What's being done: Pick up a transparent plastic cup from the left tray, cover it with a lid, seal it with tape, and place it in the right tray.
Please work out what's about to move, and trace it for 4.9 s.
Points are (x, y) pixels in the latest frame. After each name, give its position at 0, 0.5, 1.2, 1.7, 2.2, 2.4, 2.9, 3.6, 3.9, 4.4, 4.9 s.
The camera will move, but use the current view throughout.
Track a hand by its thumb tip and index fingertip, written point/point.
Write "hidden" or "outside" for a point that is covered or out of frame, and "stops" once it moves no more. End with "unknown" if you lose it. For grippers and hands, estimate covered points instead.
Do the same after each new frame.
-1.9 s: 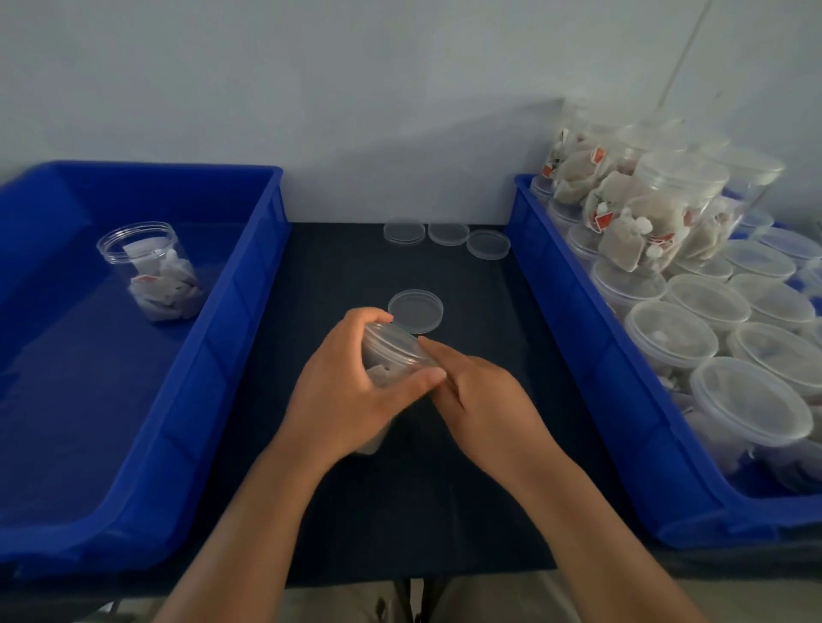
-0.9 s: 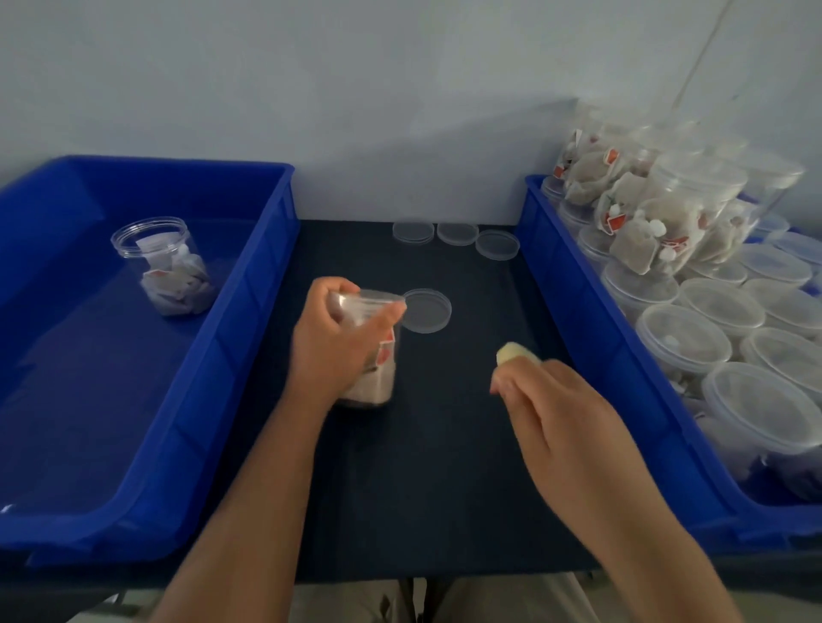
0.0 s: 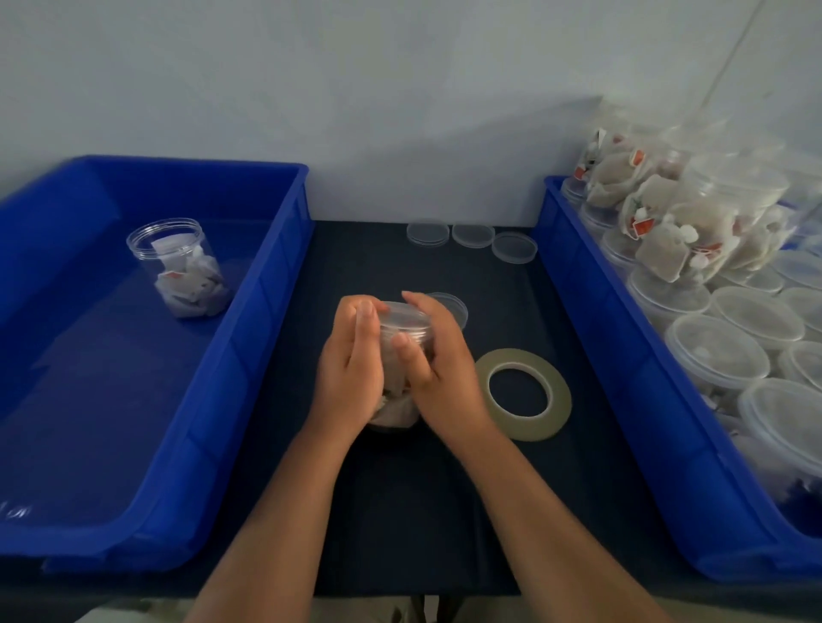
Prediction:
clear lidded cup of tea bags: (398, 366) (399, 366) (447, 366) (810, 272) (802, 249) (798, 249) (785, 256) stops
clear labeled cup of tea bags: (181, 268) (181, 268) (181, 268) (181, 268) (181, 268) (181, 268) (181, 268) (181, 268) (186, 273) (174, 194) (397, 309)
left hand: (366, 301)/(387, 312) (365, 300)/(388, 308) (351, 337)/(380, 337) (418, 355)/(433, 364) (436, 355)/(441, 360) (436, 360)/(440, 363) (435, 366)/(441, 370) (314, 197)/(320, 215) (199, 239)/(178, 223) (183, 182)/(167, 176) (433, 315)/(385, 326)
right hand: (396, 329)/(405, 293) (421, 330)/(419, 296) (412, 395)/(473, 298) (788, 234)/outside (756, 258)/outside (754, 256)/outside (520, 295)/(511, 303) (453, 376)/(447, 413) (449, 376)/(448, 415) (448, 373)/(450, 415) (496, 359)/(491, 396)

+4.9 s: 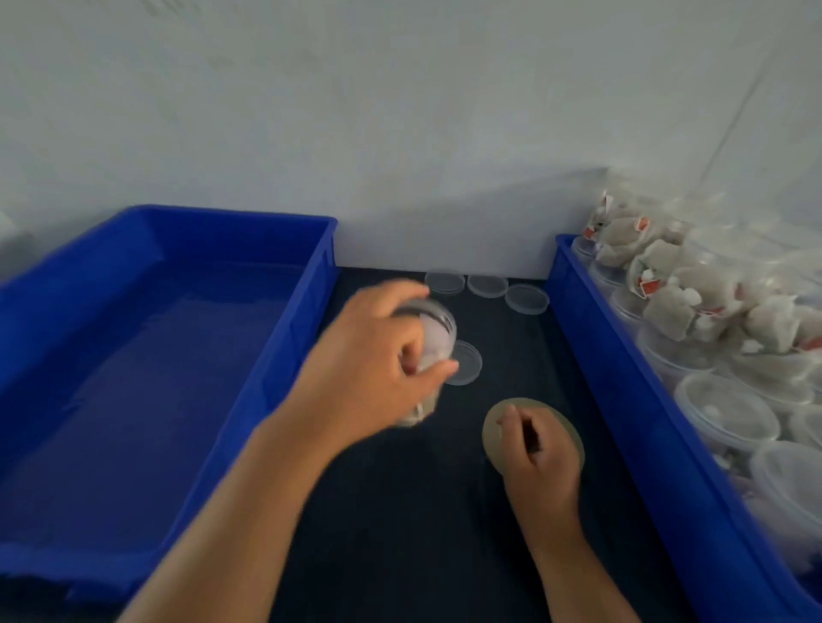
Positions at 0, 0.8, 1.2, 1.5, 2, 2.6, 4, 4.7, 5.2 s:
clear labeled cup of tea bags: (421, 360) (433, 415) (434, 430) (436, 419) (456, 427) (452, 438) (450, 436) (446, 456) (447, 447)
clear round plastic lid: (462, 362) (457, 349) (415, 350) (410, 360) (452, 401) (452, 410) (445, 412) (436, 412) (438, 401)
left hand: (454, 366)/(409, 374) (462, 450)/(420, 362) (423, 344)/(409, 301) (460, 386)/(435, 303) (491, 455)/(474, 370) (483, 428)/(490, 380) (484, 417)/(458, 383) (486, 422)/(452, 365) (478, 415)/(435, 369)
right hand: (510, 409)/(505, 445) (453, 365)/(460, 347) (412, 407)/(446, 316) (392, 468)/(467, 362) (405, 442)/(435, 391) (405, 447)/(420, 403) (417, 464)/(422, 427) (398, 488)/(423, 393) (502, 457)/(522, 463)

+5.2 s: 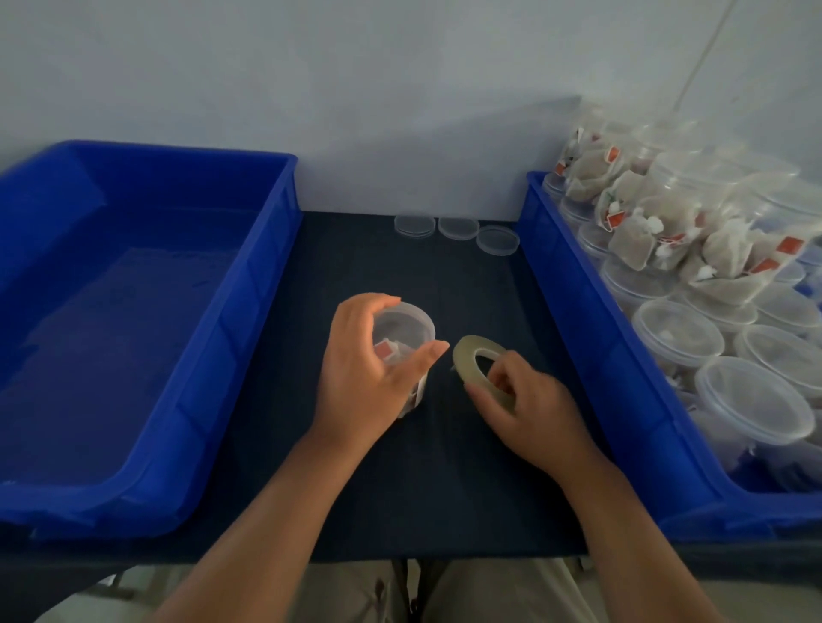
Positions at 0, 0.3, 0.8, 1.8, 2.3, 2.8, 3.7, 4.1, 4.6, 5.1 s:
clear labeled cup of tea bags: (402, 364) (401, 349) (401, 349) (414, 366) (415, 363) (407, 362) (391, 380) (398, 365) (380, 366) (387, 362)
clear round plastic lid: (401, 330) (400, 327) (400, 327) (417, 322) (419, 321) (410, 317) (406, 331) (406, 328) (400, 326) (401, 322)
yellowish tape roll: (488, 371) (499, 360) (479, 377) (467, 387) (469, 383) (463, 362) (464, 357) (464, 354) hidden hidden
left hand: (440, 342)/(399, 302) (444, 339)/(421, 299) (454, 357)/(451, 354) (424, 319)/(395, 268) (455, 349)/(404, 285) (442, 337)/(393, 285) (396, 329)/(407, 325) (443, 333)/(397, 293) (395, 310)/(389, 302) (396, 309)/(380, 279)
right hand: (467, 385)/(487, 391) (539, 348)/(506, 373) (461, 384)/(462, 334) (445, 347)/(438, 360) (449, 343)/(442, 358) (440, 335)/(437, 356) (442, 342)/(430, 318) (437, 347)/(429, 330) (443, 342)/(426, 308) (424, 341)/(418, 311)

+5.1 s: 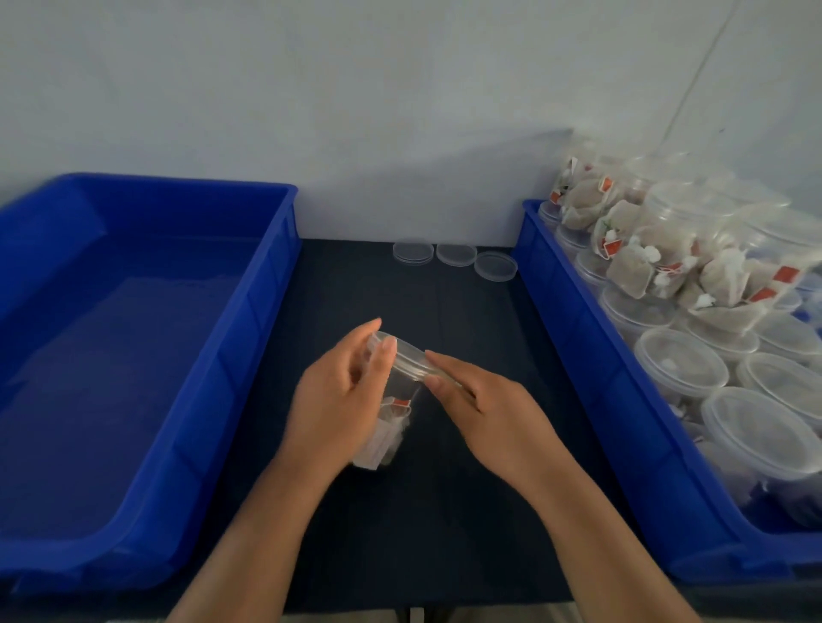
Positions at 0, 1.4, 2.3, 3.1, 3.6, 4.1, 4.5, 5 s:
clear labeled cup of tea bags: (390, 402) (383, 390) (387, 389) (386, 402) (381, 394) (385, 404) (377, 400) (374, 396)
clear round plastic lid: (403, 356) (393, 346) (399, 356) (411, 358) (393, 353) (405, 359) (391, 357) (386, 352)
yellowish tape roll: hidden (444, 389) (451, 389) (451, 392) (451, 394) (456, 390) (456, 400) (467, 401)
left hand: (398, 344)/(381, 312) (407, 343)/(374, 311) (437, 375)/(387, 320) (395, 328)/(405, 347) (404, 347)/(390, 318) (400, 337)/(395, 310) (430, 382)/(391, 333) (421, 383)/(383, 333)
right hand: (427, 375)/(420, 344) (424, 389)/(427, 343) (422, 389)/(425, 343) (428, 380)/(427, 345) (429, 396)/(428, 346) (433, 379)/(423, 346) (425, 400)/(427, 391) (440, 421)/(451, 452)

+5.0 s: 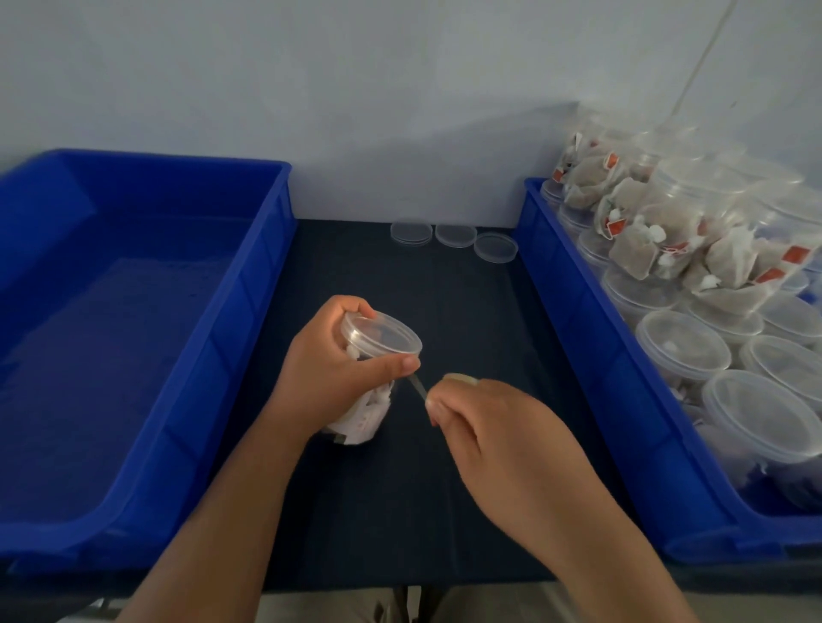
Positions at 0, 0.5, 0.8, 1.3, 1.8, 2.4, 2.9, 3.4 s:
clear labeled cup of tea bags: (369, 379) (326, 338) (341, 354) (361, 365) (365, 367) (384, 374) (374, 385) (469, 372)
clear round plastic lid: (381, 334) (322, 292) (340, 311) (361, 324) (365, 328) (388, 333) (374, 343) (472, 337)
yellowish tape roll: (464, 384) (532, 404) (477, 341) (478, 379) (484, 376) (481, 387) (481, 387) hidden
left hand: (416, 366)/(379, 315) (355, 295)/(315, 277) (384, 332)/(330, 297) (399, 347)/(353, 311) (399, 354)/(360, 314) (371, 314)/(381, 318) (346, 328)/(368, 314) (423, 400)/(430, 332)
right hand: (435, 404)/(447, 435) (487, 462)/(471, 452) (444, 358)/(431, 334) (429, 391)/(427, 384) (416, 373)/(429, 368) (399, 356)/(408, 314) (414, 337)/(400, 309) (422, 411)/(470, 330)

